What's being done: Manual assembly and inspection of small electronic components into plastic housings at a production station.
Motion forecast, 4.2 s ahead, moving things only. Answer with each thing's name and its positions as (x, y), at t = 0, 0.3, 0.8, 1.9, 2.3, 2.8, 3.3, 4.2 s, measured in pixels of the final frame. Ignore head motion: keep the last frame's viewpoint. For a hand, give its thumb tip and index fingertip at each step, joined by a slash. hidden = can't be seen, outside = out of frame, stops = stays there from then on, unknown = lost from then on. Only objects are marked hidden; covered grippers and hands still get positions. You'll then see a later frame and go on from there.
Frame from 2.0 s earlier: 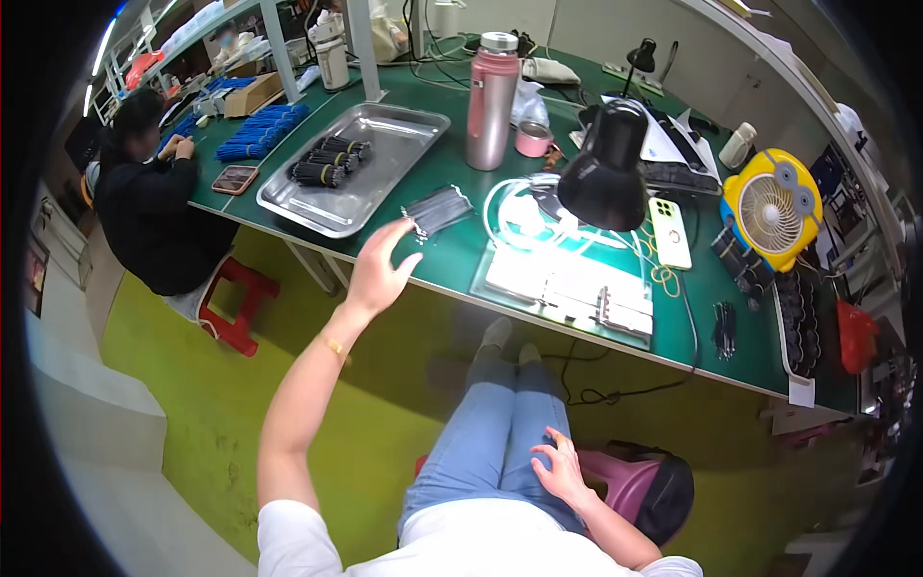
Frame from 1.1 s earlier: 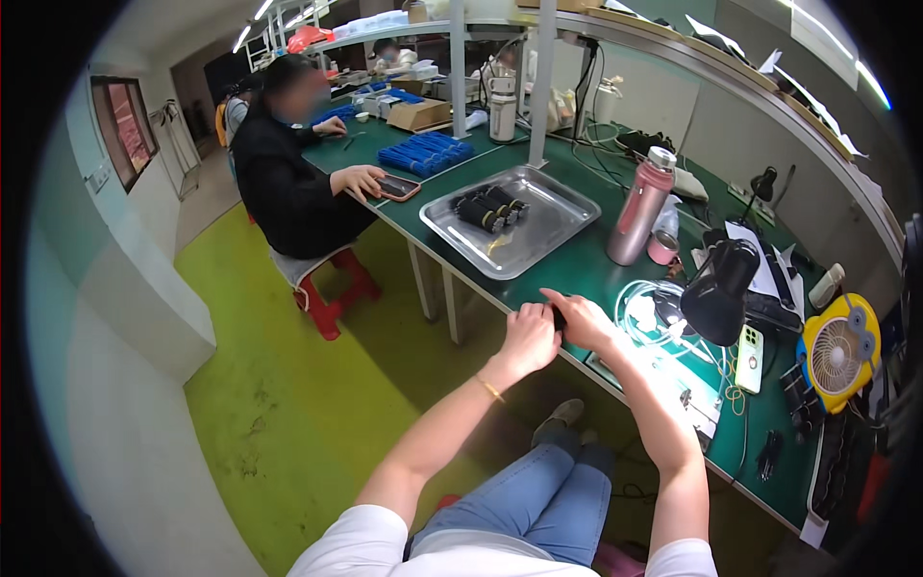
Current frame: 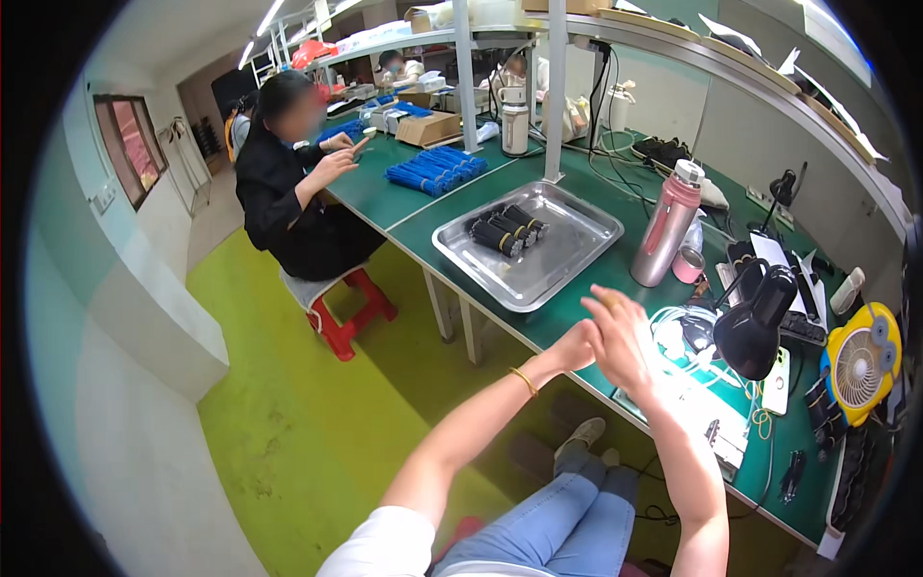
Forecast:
bundle of short black wires: (595, 366) (604, 349) (659, 517) (626, 555) (626, 552) (614, 534) stops
left hand: (622, 344)/(627, 335) (618, 376)/(623, 364) (563, 554)/(576, 543) outside unknown
right hand: (603, 321)/(593, 292) (602, 364)/(628, 315) (639, 525)/(625, 516) (615, 544)/(607, 540) (619, 537)/(611, 538) (606, 518)/(601, 523) (615, 526)/(617, 535) (613, 528)/(615, 536)

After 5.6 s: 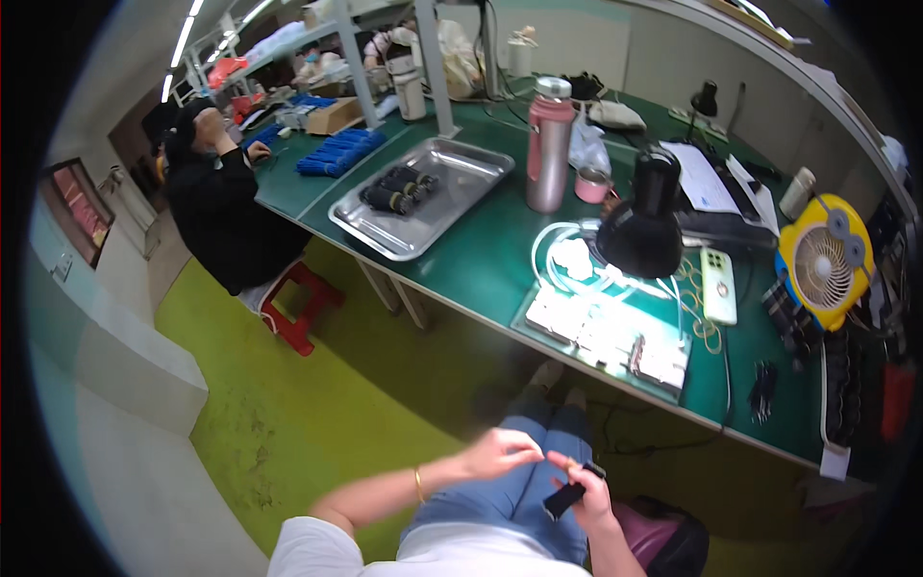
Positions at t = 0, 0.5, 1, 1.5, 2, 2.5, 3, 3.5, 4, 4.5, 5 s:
bundle of short black wires: (571, 493) (562, 471) (522, 517) (554, 433) (566, 391) stops
left hand: (537, 452)/(539, 448) (566, 502)/(572, 489) (532, 533)/(537, 527) (570, 446)/(574, 441) (588, 398)/(591, 390) stops
right hand: (571, 472)/(561, 466) (552, 458)/(543, 450) (507, 497)/(511, 491) (569, 426)/(565, 431) (590, 371)/(583, 376) (596, 362)/(587, 365) (602, 359)/(590, 364) (600, 361)/(589, 372) (603, 358)/(590, 364) (599, 358)/(587, 372) (603, 360)/(591, 365)

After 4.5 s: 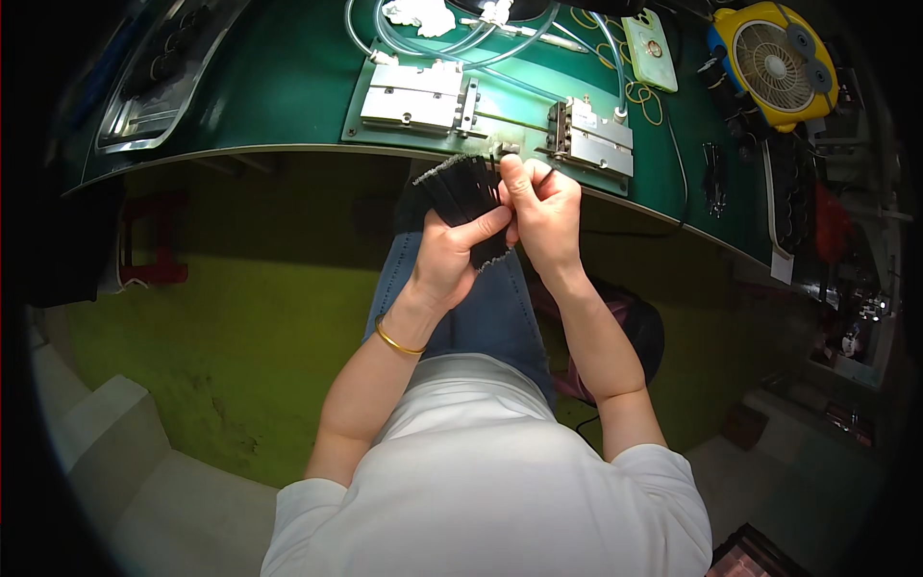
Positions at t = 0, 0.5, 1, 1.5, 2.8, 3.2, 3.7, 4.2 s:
right hand: (508, 160)/(494, 182) (514, 160)/(497, 170) (516, 157)/(498, 170) (507, 162)/(490, 172) (511, 158)/(493, 169) (514, 155)/(498, 174) (511, 165)/(494, 177) (500, 153)/(487, 164)

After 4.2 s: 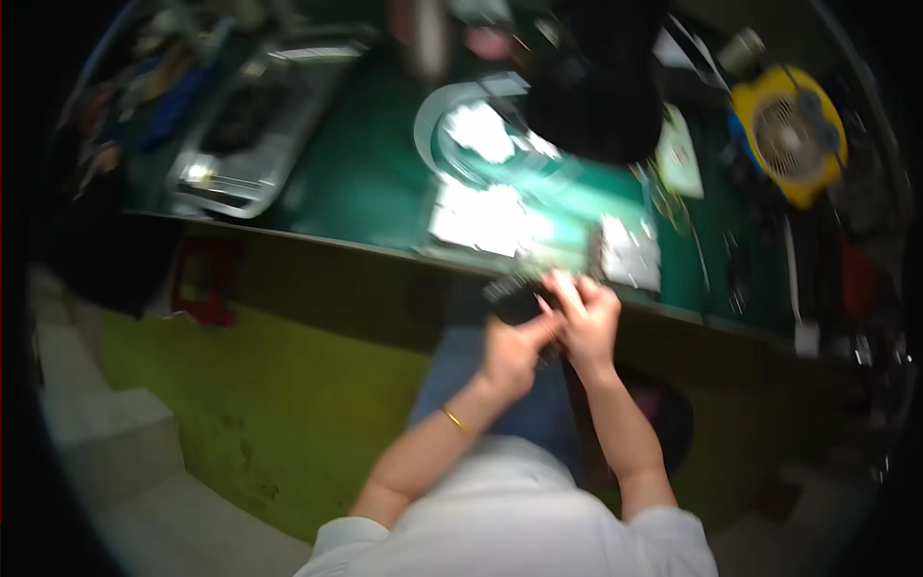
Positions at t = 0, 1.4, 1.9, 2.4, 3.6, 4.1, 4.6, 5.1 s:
bundle of short black wires: (521, 307) (525, 317) (536, 322) (537, 319) (529, 319) (533, 318) (527, 322) (527, 334)
left hand: (562, 315)/(557, 305) (560, 320)/(555, 316) (570, 327)/(563, 320) (572, 326)/(566, 322) (567, 326)/(556, 333) (569, 325)/(563, 328) (553, 327)/(558, 319) (551, 338)/(554, 326)
right hand: (559, 276)/(547, 284) (554, 286)/(544, 290) (570, 287)/(554, 293) (569, 284)/(555, 293) (568, 285)/(550, 291) (570, 282)/(554, 295) (562, 288)/(552, 302) (557, 297)/(544, 303)

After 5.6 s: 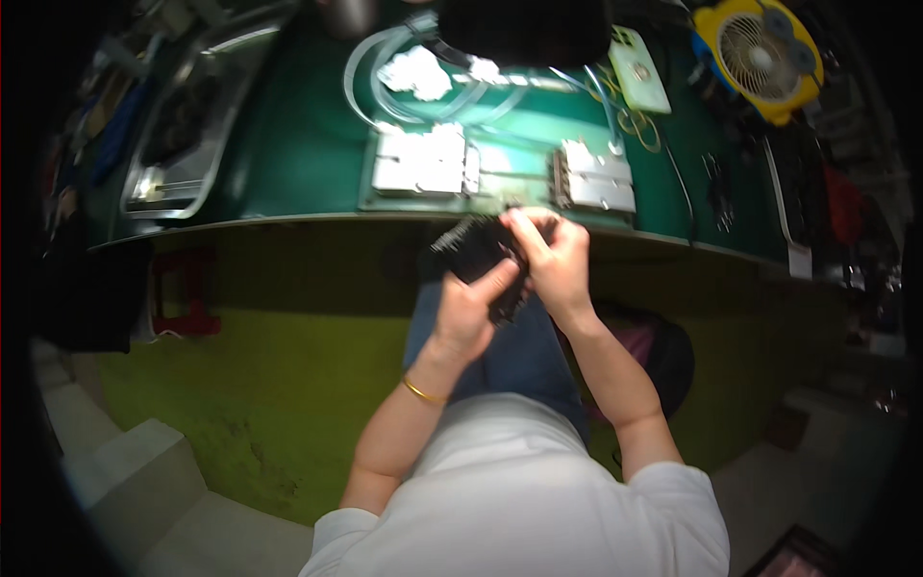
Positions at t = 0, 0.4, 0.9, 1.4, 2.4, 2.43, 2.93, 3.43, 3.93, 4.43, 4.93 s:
bundle of short black wires: (485, 263) (516, 291) (538, 365) (519, 346) (537, 283) (539, 283) (501, 277) (499, 275) (502, 273) (503, 273) (509, 277)
left hand: (515, 265)/(519, 250) (543, 297)/(544, 279) (562, 370)/(565, 362) (546, 348)/(549, 338) (557, 291)/(559, 276) (559, 291)/(561, 277) (535, 277)/(534, 261) (528, 277)/(527, 258) (530, 277)/(530, 256) (529, 276)/(529, 255) (535, 279)/(533, 261)
right hand: (515, 214)/(506, 224) (547, 248)/(539, 262) (571, 332)/(562, 340) (550, 309)/(543, 316) (565, 248)/(557, 260) (565, 250)/(558, 261) (531, 236)/(517, 243) (530, 233)/(514, 241) (531, 229)/(517, 239) (529, 230)/(521, 249) (533, 238)/(530, 251)

